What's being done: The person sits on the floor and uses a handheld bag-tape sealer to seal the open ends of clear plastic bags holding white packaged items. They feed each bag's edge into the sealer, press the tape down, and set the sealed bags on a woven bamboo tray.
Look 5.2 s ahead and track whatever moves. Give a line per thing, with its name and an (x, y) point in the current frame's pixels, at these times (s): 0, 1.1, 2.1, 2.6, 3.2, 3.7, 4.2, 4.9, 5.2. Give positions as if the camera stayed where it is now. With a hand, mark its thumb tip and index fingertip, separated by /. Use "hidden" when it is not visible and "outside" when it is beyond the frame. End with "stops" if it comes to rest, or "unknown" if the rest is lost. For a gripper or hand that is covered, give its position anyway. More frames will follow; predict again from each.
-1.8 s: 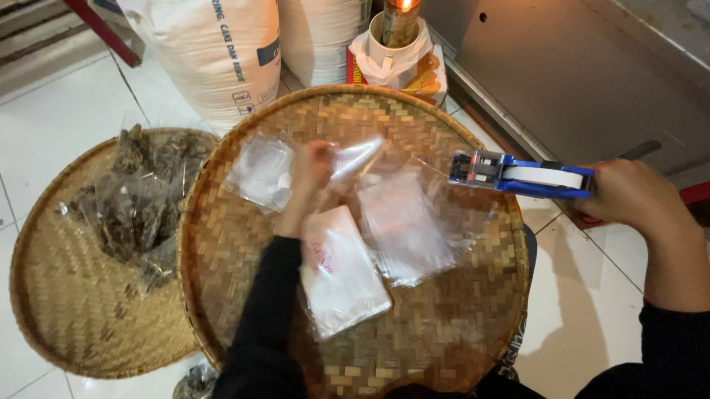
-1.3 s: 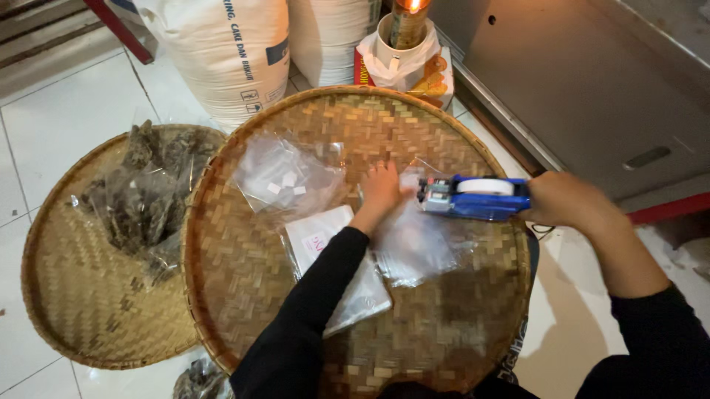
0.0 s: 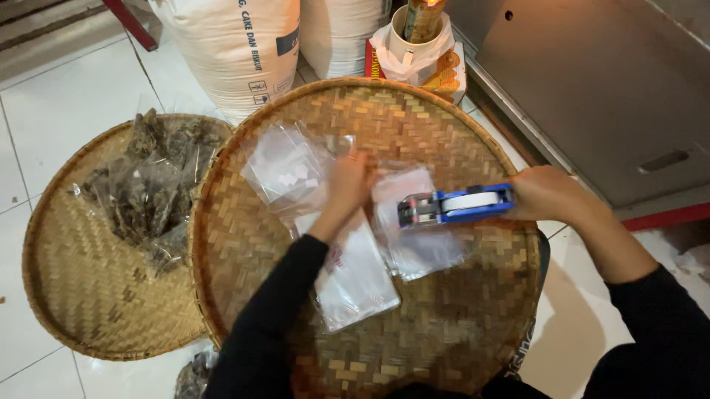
blue handheld label gun: (460, 206) (498, 184) (513, 194) (531, 189) (485, 200) (513, 190) (477, 184) (523, 200) (506, 205)
clear plastic bag: hidden (413, 217) (419, 212) (325, 160) hidden hidden hidden hidden hidden
left hand: (382, 174)/(367, 158) (281, 140)/(252, 115) (395, 168)/(392, 162) (278, 127)/(280, 114) (393, 193)/(380, 180) (382, 162)/(382, 156) (321, 135)/(315, 122) (395, 189)/(382, 176) (391, 179)/(378, 176)
right hand: (497, 220)/(503, 204) (528, 208)/(548, 192) (559, 212)/(572, 209) (557, 212)/(571, 205) (531, 210)/(543, 200) (560, 205)/(571, 194) (517, 203)/(526, 185) (565, 217)/(584, 211) (536, 233)/(539, 213)

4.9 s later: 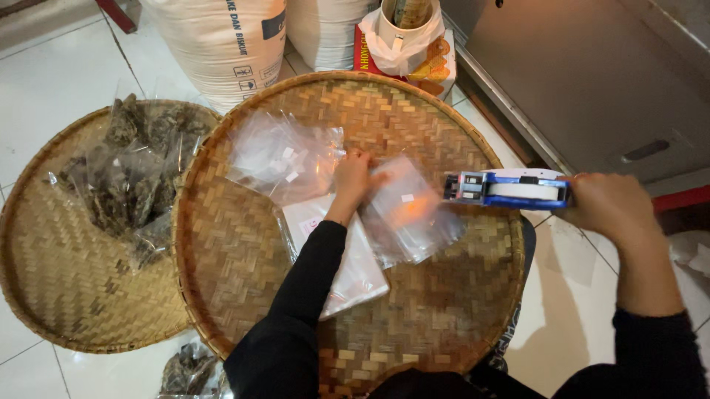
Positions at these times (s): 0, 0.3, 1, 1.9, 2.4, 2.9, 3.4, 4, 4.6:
blue handheld label gun: (510, 190) (494, 195) (486, 206) (503, 208) (474, 204) (512, 192) (471, 207) (521, 200) (481, 211)
clear plastic bag: (410, 206) (406, 204) (412, 206) (321, 153) hidden hidden hidden hidden hidden
left hand: (385, 179)/(372, 166) (381, 169)/(367, 166) (389, 165)/(378, 164) (325, 140)/(311, 122) (401, 191)/(386, 182) (357, 143)/(361, 138) (404, 190)/(392, 164) (399, 172)/(406, 159) (301, 115)/(296, 124)
right hand: (550, 206)/(569, 200) (523, 222)/(526, 203) (521, 245)/(527, 217) (543, 230)/(535, 201) (525, 234)/(536, 218) (568, 212)/(559, 195) (511, 225)/(517, 209) (569, 221)/(577, 207) (518, 233)/(517, 207)

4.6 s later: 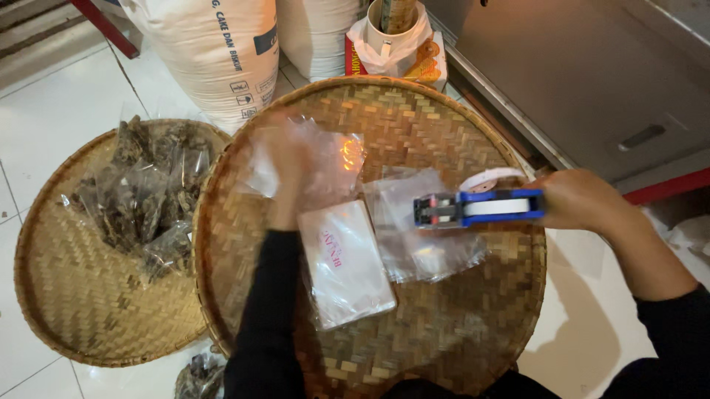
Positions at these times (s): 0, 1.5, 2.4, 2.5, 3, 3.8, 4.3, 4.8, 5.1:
blue handheld label gun: (483, 208) (469, 199) (516, 203) (515, 202) (515, 206) (486, 212) (512, 197) (533, 191) (503, 202)
clear plastic bag: hidden hidden hidden hidden hidden (424, 224) (429, 218) (314, 170) hidden
left hand: (299, 125)/(295, 134) (386, 157)/(368, 137) (415, 174)/(405, 166) (415, 174)/(408, 169) (414, 177)/(415, 171) (416, 189)/(406, 160) (412, 170)/(400, 172) (277, 130)/(275, 125) (393, 167)/(376, 153)
right hand: (521, 228)/(519, 202) (514, 225)/(523, 207) (566, 224)/(573, 215) (564, 228)/(571, 215) (559, 231)/(561, 218) (525, 231)/(533, 213) (559, 221)/(580, 210) (561, 226)/(565, 197) (533, 221)/(539, 202)

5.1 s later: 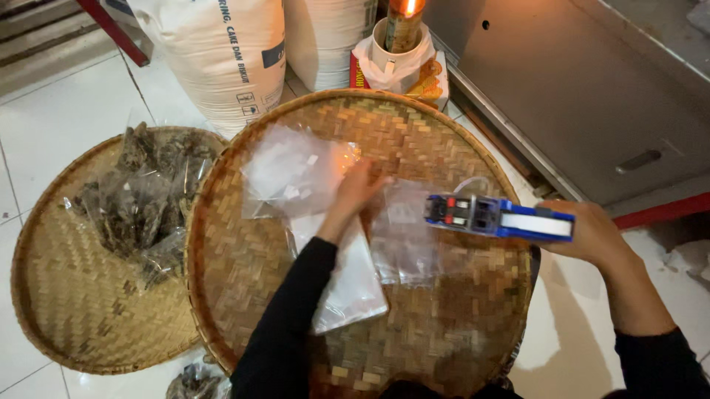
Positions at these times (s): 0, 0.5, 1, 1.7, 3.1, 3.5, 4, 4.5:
blue handheld label gun: (501, 219) (480, 219) (501, 220) (460, 216) (449, 237) (487, 234) (498, 239) (495, 250)
clear plastic bag: hidden hidden hidden hidden (412, 240) (412, 236) (316, 151) hidden
left hand: (394, 180)/(377, 166) (399, 188)/(391, 187) (296, 140)/(305, 133) (394, 208)/(379, 183) (393, 212)/(384, 184) (398, 210)/(390, 197) (275, 135)/(275, 140) (407, 200)/(389, 170)
right hand: (532, 239)/(538, 220) (523, 244)/(536, 225) (539, 250)/(544, 237) (501, 239)/(514, 221) (500, 259)/(494, 241) (528, 265)/(545, 249) (530, 275)/(547, 264) (522, 284)/(528, 260)

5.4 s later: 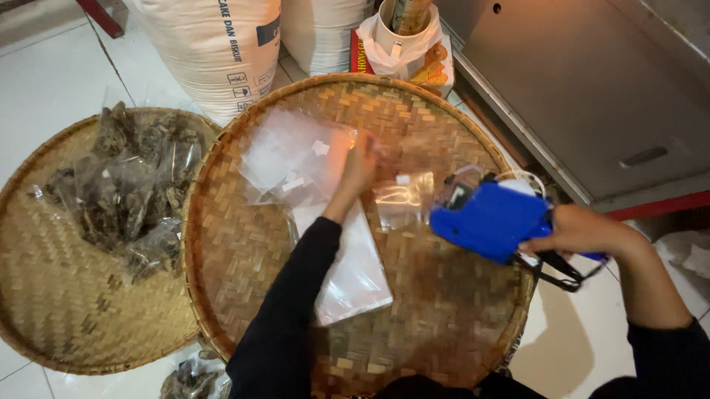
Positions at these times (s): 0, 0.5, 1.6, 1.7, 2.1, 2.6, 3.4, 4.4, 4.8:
blue handheld label gun: (494, 222) (463, 207) (432, 208) stops
stack of labelled clear plastic bags: (297, 157) (297, 157) (303, 168) (300, 165) (329, 142) (328, 154) (332, 139) (198, 118) (294, 127)
clear plastic bag: (402, 197) (313, 149) hidden hidden hidden hidden hidden hidden hidden
clear plastic bag: hidden hidden hidden hidden hidden hidden hidden (314, 183) (419, 70)
left hand: (376, 147)/(377, 139) (264, 128)/(238, 122) (261, 157)/(240, 170) (261, 155)/(242, 163) (251, 136)/(252, 135) (335, 160)/(332, 147) (334, 155)/(309, 121) (212, 140)/(209, 120) (267, 139)/(285, 125)
right hand: (523, 249)/(536, 241) (482, 216)/(503, 205) (316, 150)/(324, 147) (316, 153)/(320, 147) (369, 131)/(367, 124) (357, 151)/(357, 131) (363, 156)/(360, 146) (335, 171)/(336, 140) (474, 64)/(485, 28)

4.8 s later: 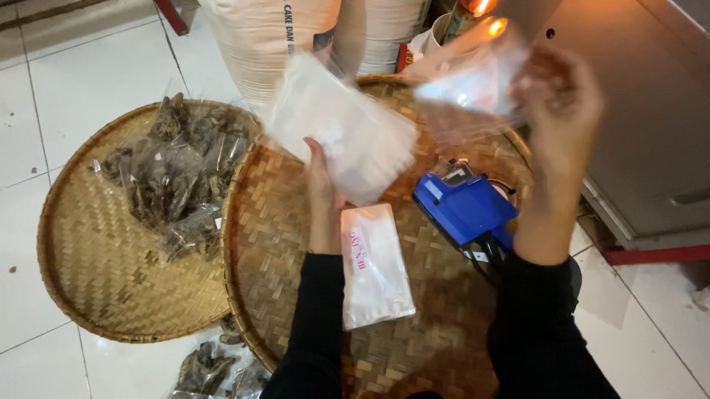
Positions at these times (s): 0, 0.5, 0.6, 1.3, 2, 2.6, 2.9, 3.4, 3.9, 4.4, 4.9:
stack of labelled clear plastic bags: (338, 130) (361, 135) (360, 134) (377, 140) (360, 149) (351, 155) (364, 157) (366, 154) (384, 141) (68, 149) (151, 294)
left hand: (307, 140)/(325, 128) (349, 154)/(345, 135) (356, 150)/(347, 135) (362, 153)/(364, 141) (342, 192)/(335, 180) (320, 159)/(325, 137) (262, 157)/(267, 111) (296, 156)/(275, 137) (389, 163)/(390, 162) (52, 147)/(25, 132) (145, 286)/(107, 292)
right hand: (522, 86)/(538, 51) (428, 144)/(423, 125) (437, 145)/(432, 123) (466, 143)/(463, 144) (426, 180)/(435, 153) (403, 202)/(403, 187) (413, 192)/(417, 171) (408, 193)/(415, 174) (493, 174)/(498, 126) (472, 153)/(489, 119) (385, 199)/(379, 182)

